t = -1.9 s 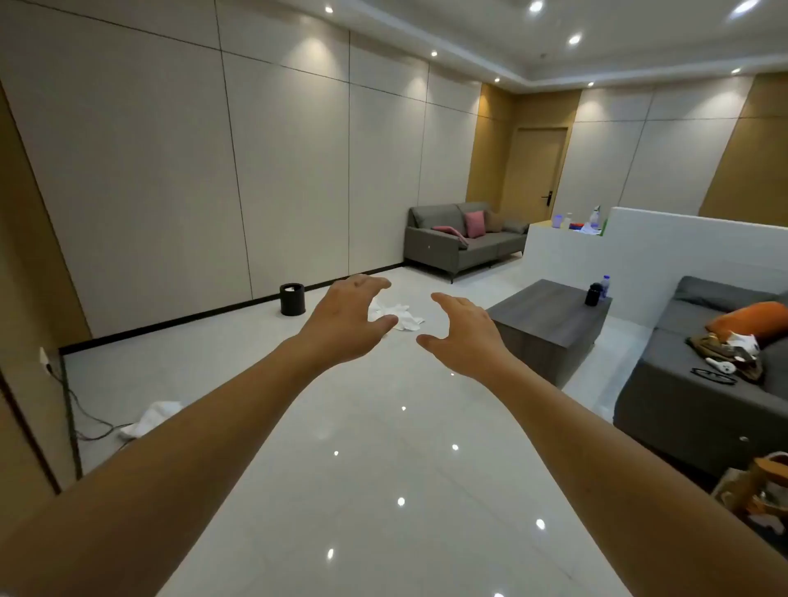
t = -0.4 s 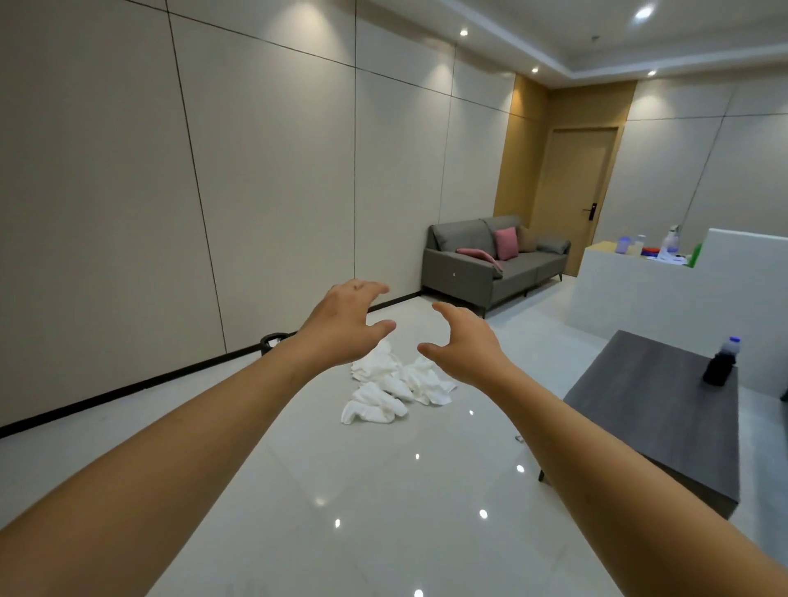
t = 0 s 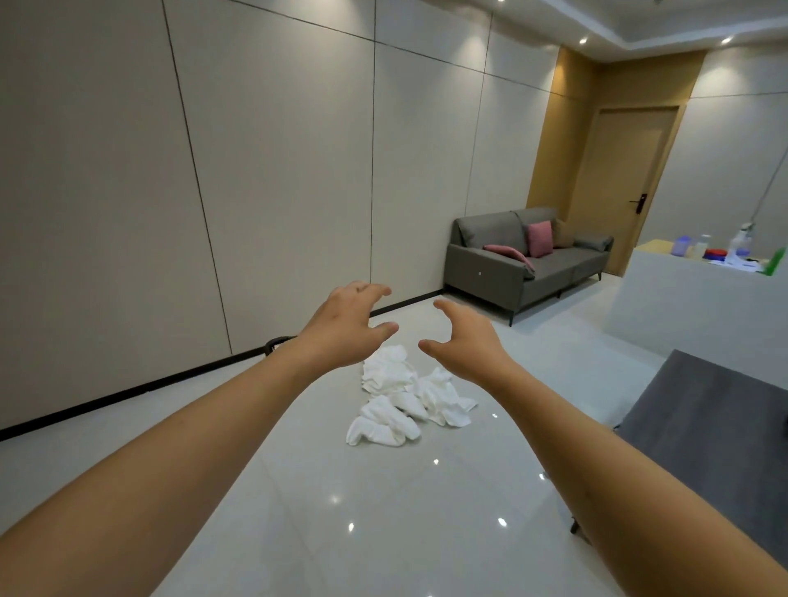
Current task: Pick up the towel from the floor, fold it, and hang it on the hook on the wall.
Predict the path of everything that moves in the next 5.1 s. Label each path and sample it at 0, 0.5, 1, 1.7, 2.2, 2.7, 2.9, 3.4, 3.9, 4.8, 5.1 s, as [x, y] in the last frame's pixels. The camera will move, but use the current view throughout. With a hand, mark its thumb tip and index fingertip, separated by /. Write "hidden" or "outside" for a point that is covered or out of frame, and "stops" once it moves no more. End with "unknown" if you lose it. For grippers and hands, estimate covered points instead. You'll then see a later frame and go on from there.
white towel: [384, 421] [384, 421] [384, 421] [384, 421] [384, 421] [387, 417] [387, 415] [398, 341] [422, 271] [442, 282] [497, 309]
left hand: [394, 320]/[387, 287] [399, 269]/[395, 250] [410, 252]/[409, 241] [397, 283]/[393, 280] [379, 358]/[375, 358] [385, 413]/[381, 414] [387, 413]/[384, 415] [397, 327]/[398, 327] [423, 249]/[421, 252] [458, 255]/[472, 246] [509, 262]/[513, 268]
right hand: [421, 340]/[438, 298] [417, 291]/[430, 268] [422, 266]/[434, 252] [413, 288]/[417, 285] [397, 366]/[404, 369] [397, 424]/[397, 426] [399, 423]/[396, 422] [408, 330]/[405, 329] [423, 243]/[426, 248] [481, 250]/[479, 252] [543, 294]/[542, 294]

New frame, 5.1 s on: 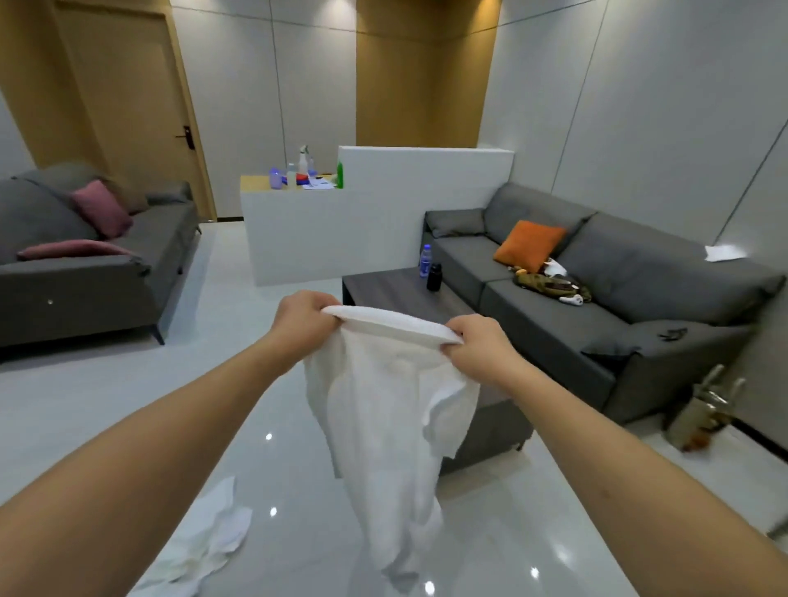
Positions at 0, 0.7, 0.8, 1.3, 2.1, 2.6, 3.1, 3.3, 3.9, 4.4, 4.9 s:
white towel: [388, 425] [526, 306] [539, 287] [509, 257] [500, 255] [447, 225] [449, 202] [460, 236] [489, 334] [468, 343] [461, 354]
left hand: [329, 320]/[343, 327] [536, 269]/[538, 261] [540, 247]/[541, 252] [523, 207]/[523, 220] [466, 201]/[458, 205] [409, 173]/[408, 176] [415, 176]/[412, 178] [426, 224]/[423, 227] [459, 340]/[458, 345] [430, 337]/[430, 340] [420, 337]/[415, 342]
right hand: [444, 346]/[441, 348] [550, 250]/[544, 239] [540, 234]/[544, 222] [522, 207]/[521, 217] [512, 229]/[513, 229] [468, 185]/[474, 187] [483, 186]/[481, 187] [496, 225]/[490, 225] [529, 322]/[533, 326] [497, 324]/[502, 325] [484, 334]/[485, 337]

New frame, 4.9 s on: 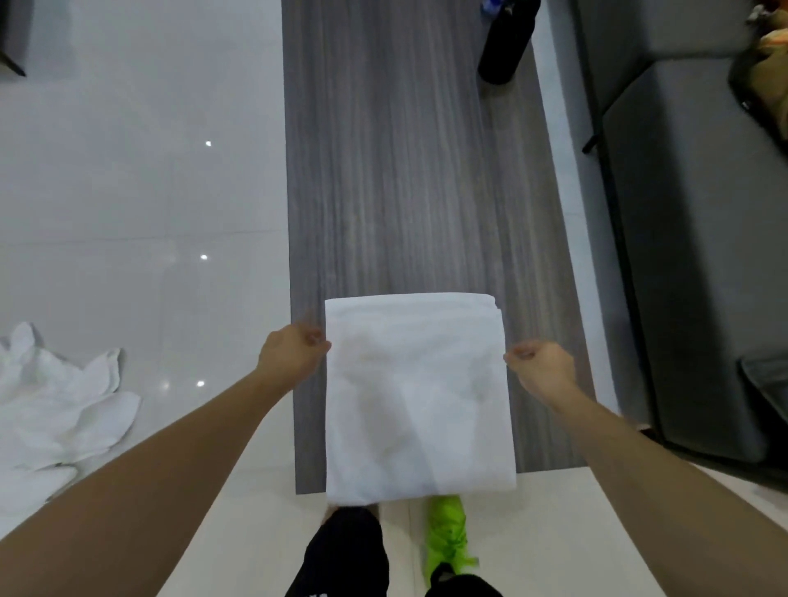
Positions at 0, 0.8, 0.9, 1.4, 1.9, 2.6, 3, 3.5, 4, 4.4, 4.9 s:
white towel: [419, 396] [419, 393] [418, 392] [419, 389] [448, 216] [679, 559] outside hidden outside outside outside
left hand: [326, 340]/[320, 333] [345, 326]/[338, 321] [343, 321]/[339, 317] [337, 318]/[335, 319] [286, 212]/[287, 212] [330, 493]/[331, 452] unknown
right hand: [508, 355]/[510, 354] [476, 324]/[481, 313] [476, 321]/[477, 312] [493, 310]/[495, 313] [621, 172]/[623, 182] outside unknown

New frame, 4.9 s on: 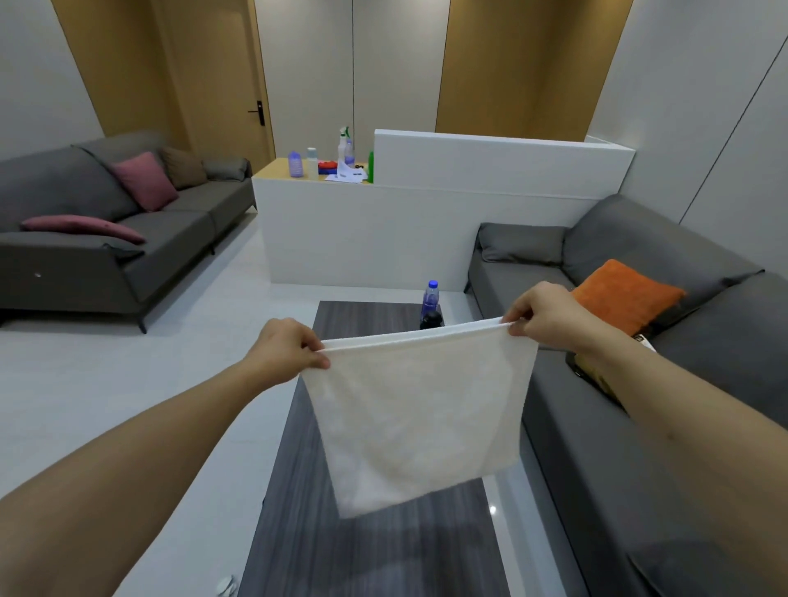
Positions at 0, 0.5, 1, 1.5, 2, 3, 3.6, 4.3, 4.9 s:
white towel: [419, 412] [363, 380] [350, 365] [351, 540] [349, 527] [359, 535] [374, 457] [371, 321] [357, 332]
left hand: [329, 365]/[322, 357] [285, 330]/[287, 329] [285, 376]/[287, 375] outside/[282, 591] [334, 482]/[337, 463] [341, 486]/[340, 481] [335, 430]/[336, 427] [306, 240]/[306, 244] [248, 231]/[238, 207]
right hand: [513, 330]/[505, 325] [440, 329]/[441, 325] [425, 386]/[426, 383] outside [345, 481]/[352, 464] [381, 490]/[388, 493] [383, 429]/[400, 434] [473, 270]/[473, 275] [478, 234]/[484, 231]

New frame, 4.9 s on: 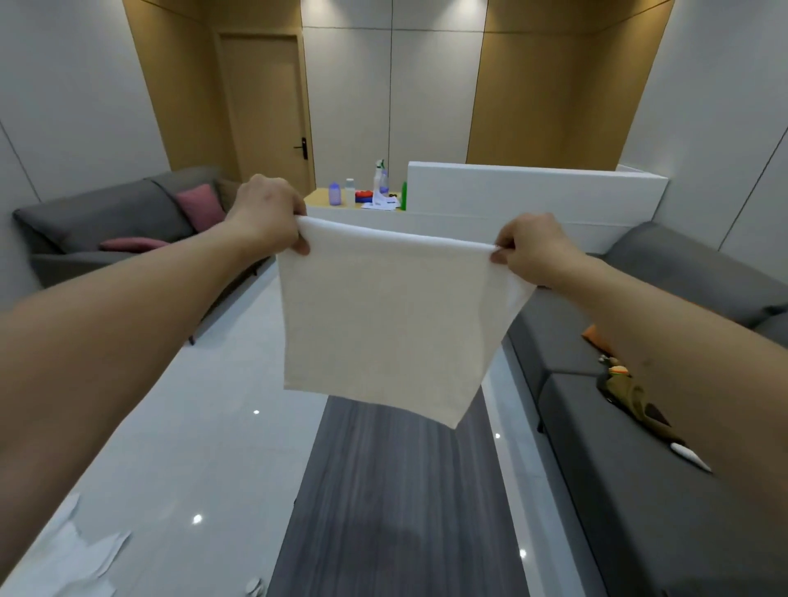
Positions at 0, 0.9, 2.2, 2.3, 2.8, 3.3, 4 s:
white towel: [394, 318] outside hidden hidden hidden hidden hidden
left hand: [309, 244]/[302, 225] outside unknown
right hand: [496, 249]/[501, 246] outside unknown

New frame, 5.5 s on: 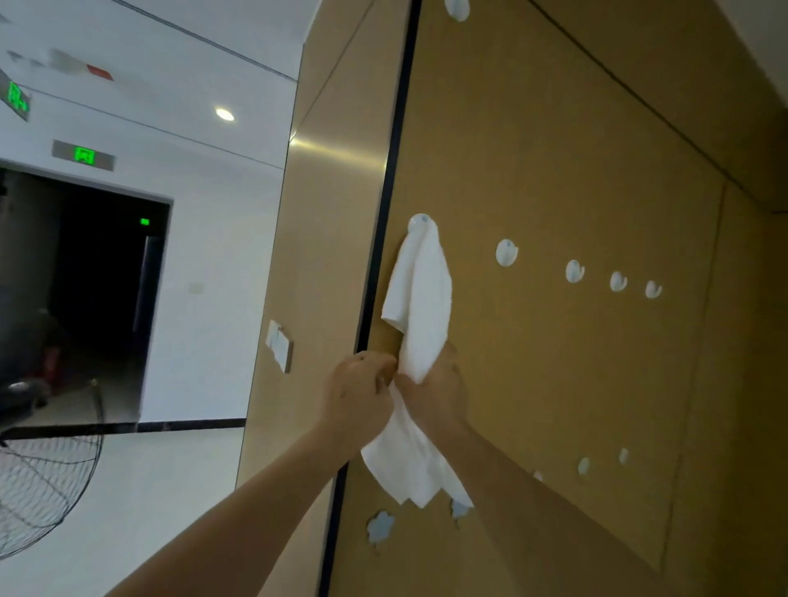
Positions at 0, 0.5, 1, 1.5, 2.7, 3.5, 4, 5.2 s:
white towel: [419, 351] [436, 367] hidden hidden hidden hidden hidden hidden
left hand: [376, 377]/[386, 389] [546, 467]/[553, 428] unknown
right hand: [395, 368]/[438, 342] [576, 508]/[612, 439] unknown

